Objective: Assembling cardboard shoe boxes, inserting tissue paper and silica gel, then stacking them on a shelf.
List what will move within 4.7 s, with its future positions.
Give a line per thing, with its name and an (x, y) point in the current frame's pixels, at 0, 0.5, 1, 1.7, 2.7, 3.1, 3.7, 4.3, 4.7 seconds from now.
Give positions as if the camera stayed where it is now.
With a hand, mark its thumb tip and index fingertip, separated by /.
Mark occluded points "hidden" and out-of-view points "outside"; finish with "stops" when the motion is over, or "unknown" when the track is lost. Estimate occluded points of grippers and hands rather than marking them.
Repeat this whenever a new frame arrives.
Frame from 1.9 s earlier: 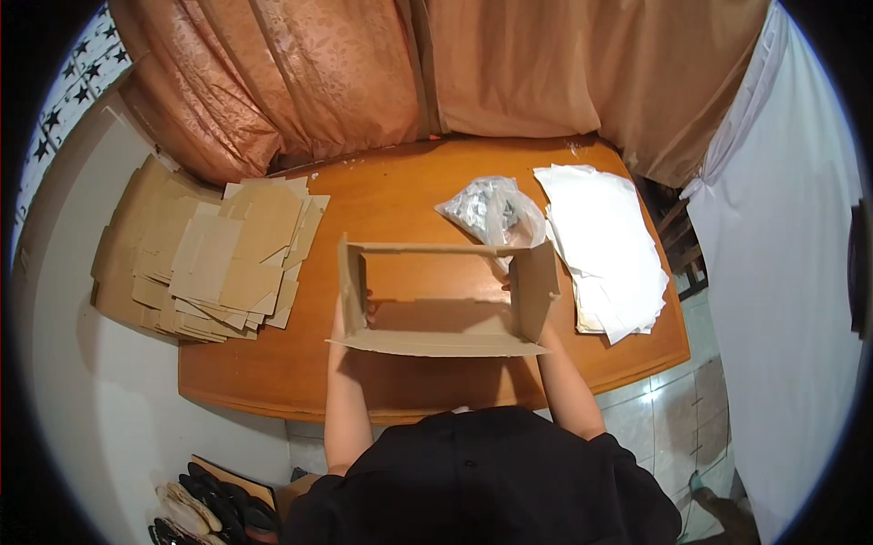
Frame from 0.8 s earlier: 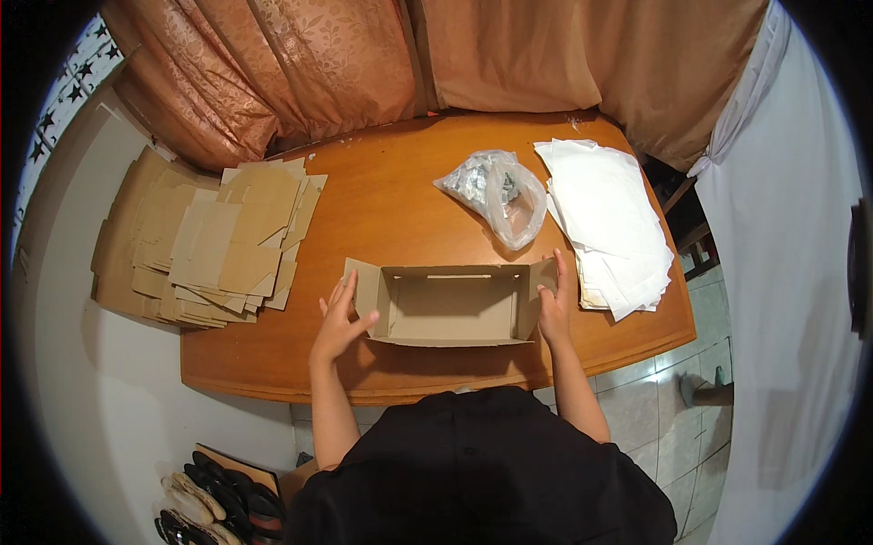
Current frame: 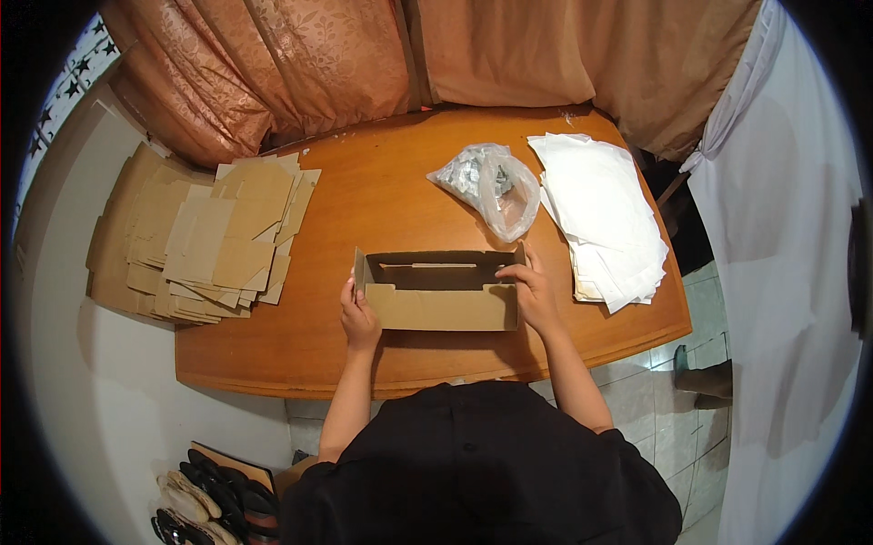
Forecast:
brown cardboard shoe box: (441, 289) (437, 277) (439, 280) (438, 287) (439, 287) (443, 288) (413, 267) (436, 278) (439, 270)
left hand: (360, 293)/(346, 277) (390, 298)/(393, 282) (407, 299)/(402, 288) (387, 283)/(364, 250) (401, 283)/(382, 254) (394, 277)/(366, 256) (321, 300)/(327, 284) (380, 330)/(370, 300) (474, 322)/(491, 305)
right hand: (519, 283)/(498, 268) (484, 268)/(478, 228) (487, 279)/(500, 231) (478, 290)/(495, 246) (484, 277)/(496, 253) (496, 264)/(515, 244) (509, 262)/(509, 257) (508, 318)/(513, 285) (510, 312)/(513, 285)

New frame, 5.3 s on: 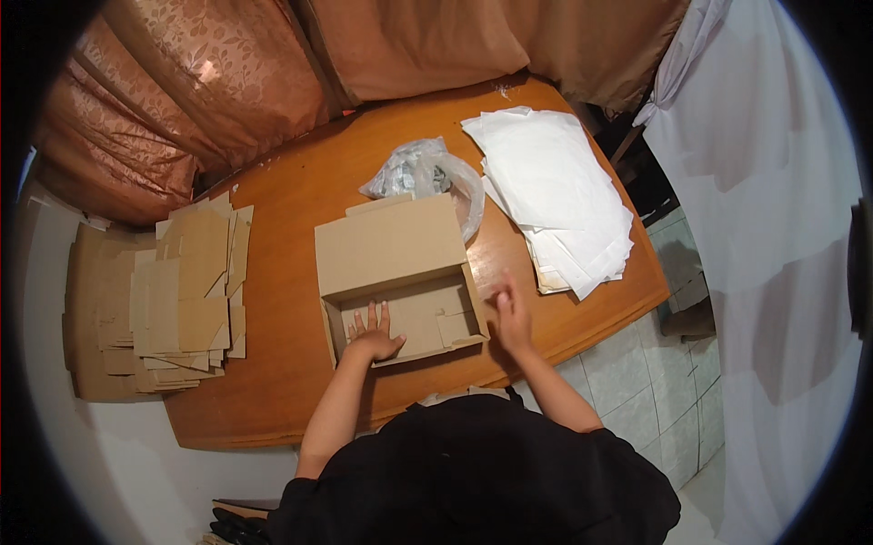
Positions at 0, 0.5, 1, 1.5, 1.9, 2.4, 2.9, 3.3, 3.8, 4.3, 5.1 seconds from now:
brown cardboard shoe box: (400, 289) (377, 275) stops
white tissue paper sheet: (552, 184) (547, 189) (535, 192) (440, 265) (403, 289) (386, 314) (402, 293) (404, 308) (398, 313) (412, 312) (390, 324)
left hand: (407, 335)/(384, 302) (396, 306)/(386, 288) (435, 271)/(426, 255) (400, 298)/(403, 292) (371, 339)/(363, 332) (362, 325)/(359, 295) (422, 335)/(442, 320) (412, 336)/(431, 327) (385, 336)/(385, 335) (426, 329)/(438, 309) (364, 351)/(359, 352)
right hand: (499, 293)/(501, 273) (526, 235)/(527, 226) (529, 228)/(528, 216) (444, 338)/(436, 329) (456, 359)/(445, 353) (449, 380)/(439, 372) (449, 368)/(437, 355) (456, 352)/(447, 333) (478, 340)/(470, 339) (473, 338)/(465, 336) (460, 323)/(471, 321)

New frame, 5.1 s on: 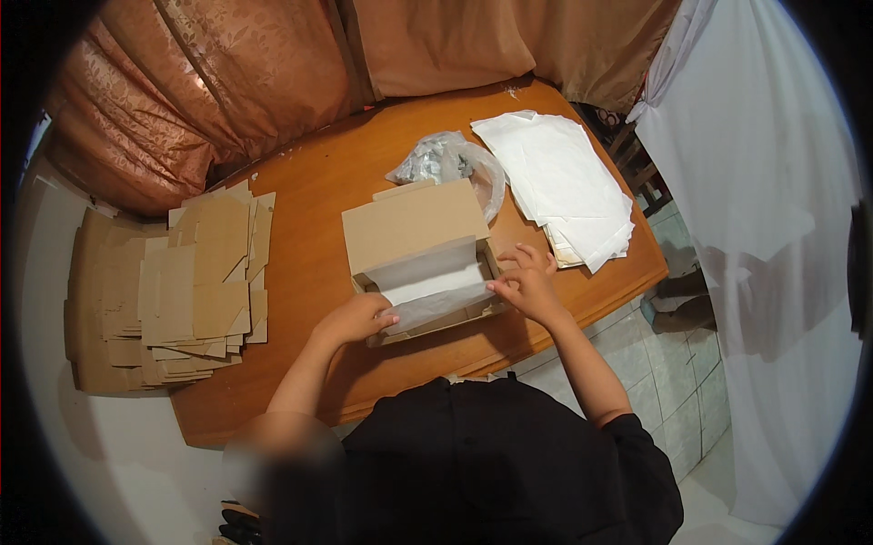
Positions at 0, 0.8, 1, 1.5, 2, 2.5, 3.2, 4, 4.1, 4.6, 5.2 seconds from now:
brown cardboard shoe box: (420, 245) (420, 245) (420, 245) (420, 245) (420, 251) (385, 254) (371, 264) (365, 267) (362, 269) (369, 270) (393, 296)
white tissue paper sheet: (435, 286) (429, 287) (426, 289) (426, 295) (436, 285) (392, 297) (390, 302) (385, 299) (383, 302) (381, 302) hidden
small silica gel packet: hidden hidden hidden hidden hidden hidden hidden (412, 257) (397, 278) (395, 302) hidden
left hand: (398, 324)/(390, 327) (387, 293)/(380, 289) (388, 293)/(381, 291) (388, 288)/(398, 271) (417, 314)/(412, 307) (415, 348)/(399, 317) (396, 350)/(389, 335) (396, 343)/(383, 326) (395, 344)/(383, 326) (383, 349)/(374, 336) (370, 332)/(308, 318)
right hand: (490, 292)/(499, 291) (466, 287)/(466, 264) (455, 302)/(446, 277) (458, 301)/(450, 270) (457, 305)/(465, 300) (423, 268)/(425, 259) (470, 202)/(466, 196) (421, 260)/(411, 235) (412, 277)/(398, 249) (417, 214)/(436, 191) (442, 285)/(473, 233)

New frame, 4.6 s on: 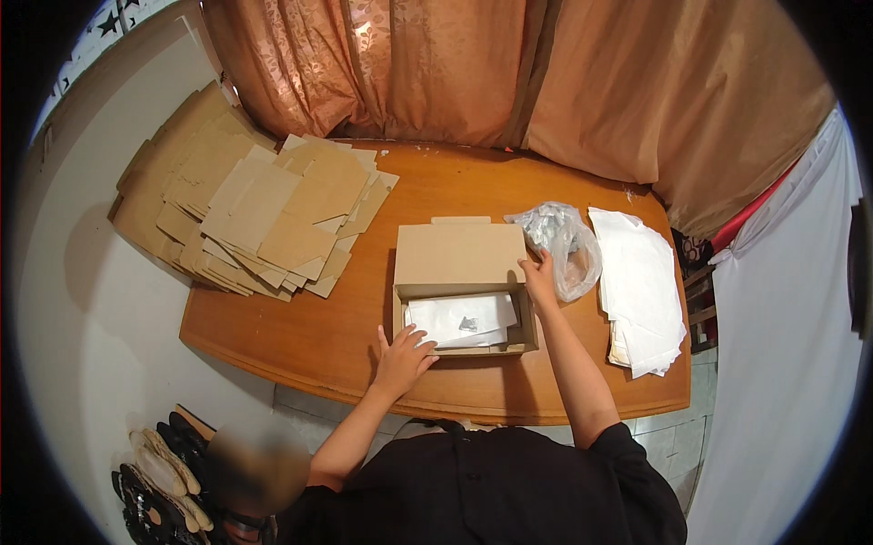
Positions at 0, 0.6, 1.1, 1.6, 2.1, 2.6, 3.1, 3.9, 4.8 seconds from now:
brown cardboard shoe box: (464, 286) (486, 317) (487, 314) (489, 312) (483, 309) (457, 312) (389, 335) hidden hidden
left hand: (435, 359)/(432, 344) (440, 338)/(389, 298) (449, 340)/(429, 307) (450, 338)/(436, 312) (430, 328)/(431, 309) (439, 361)/(421, 333) (387, 394)/(349, 362) unknown
right hand: (519, 261)/(540, 249) (522, 329)/(564, 299) (506, 351)/(533, 323) (510, 351)/(524, 332) (511, 358)/(517, 338) (511, 337)/(516, 326) (458, 398)/(463, 356) outside unknown

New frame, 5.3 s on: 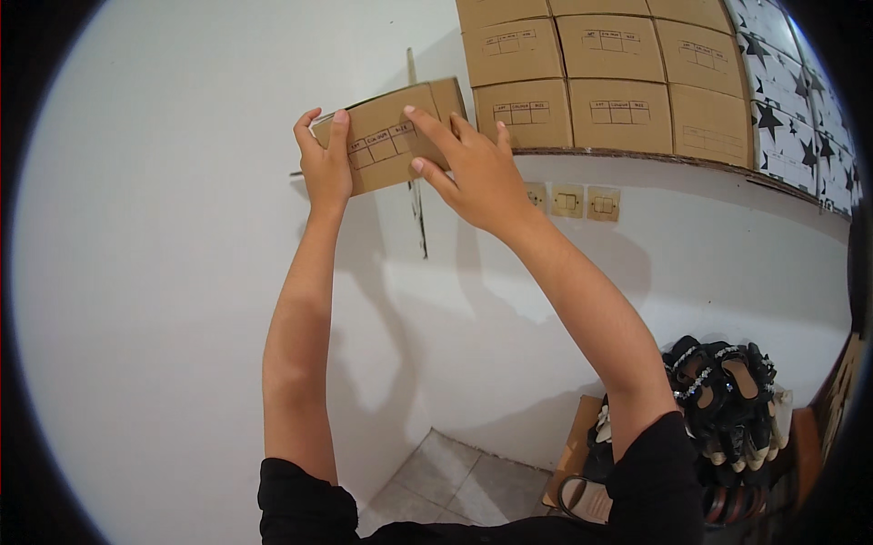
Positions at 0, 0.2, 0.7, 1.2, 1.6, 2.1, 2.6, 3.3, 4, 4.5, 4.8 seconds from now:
brown cardboard shoe box: (387, 136) (415, 118) (450, 121) (452, 120) (450, 121) (458, 121) (443, 123) hidden hidden hidden hidden
left hand: (339, 107)/(323, 107) (368, 91)/(365, 85) (427, 100)/(422, 88) (420, 99)/(428, 100) (425, 109)/(432, 119) (423, 110)/(419, 92) (393, 132)/(387, 107) outside unknown
right hand: (422, 161)/(424, 100) (428, 144)/(437, 102) (427, 134)/(464, 109) (427, 147)/(451, 116) (452, 140)/(481, 110) (454, 143)/(484, 130) (544, 274)/(562, 237) unknown

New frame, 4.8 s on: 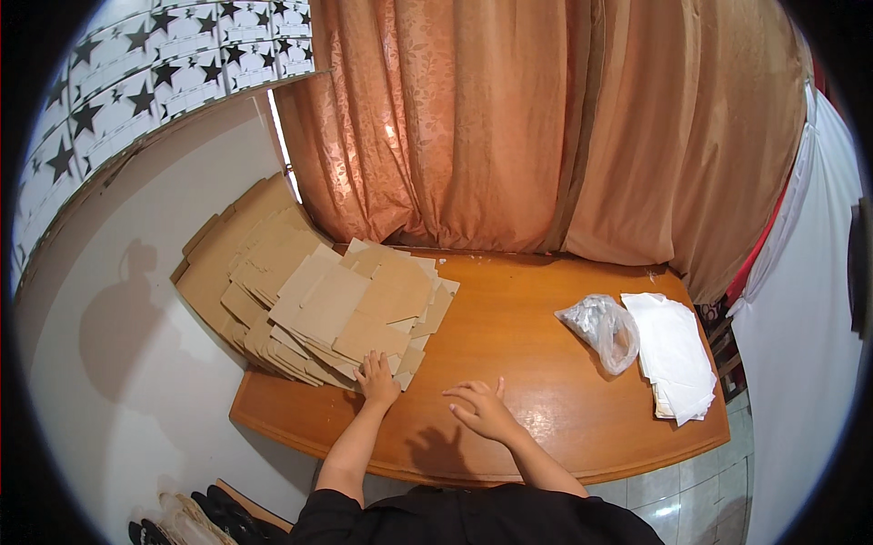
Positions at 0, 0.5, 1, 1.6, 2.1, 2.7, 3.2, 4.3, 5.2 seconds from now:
brown cardboard shoe box blank: (355, 305) (357, 298) (411, 306) (476, 370) (495, 398) (511, 442) (504, 417) (559, 422) (584, 383)
left hand: (393, 383)/(381, 353) (394, 369)/(392, 353) (324, 323)/(334, 321) (347, 331)/(364, 338) (388, 341)/(411, 323) (450, 373)/(458, 395) (444, 353)/(451, 374) (498, 362)/(524, 371) (518, 362)/(521, 356)
right hand: (455, 408)/(449, 395) (454, 412)/(453, 399) (490, 384)/(499, 369) (607, 388)/(585, 382) (587, 386)/(562, 385) (609, 431)/(594, 424) (602, 413)/(581, 414) (621, 398)/(613, 401) (625, 396)/(641, 370)

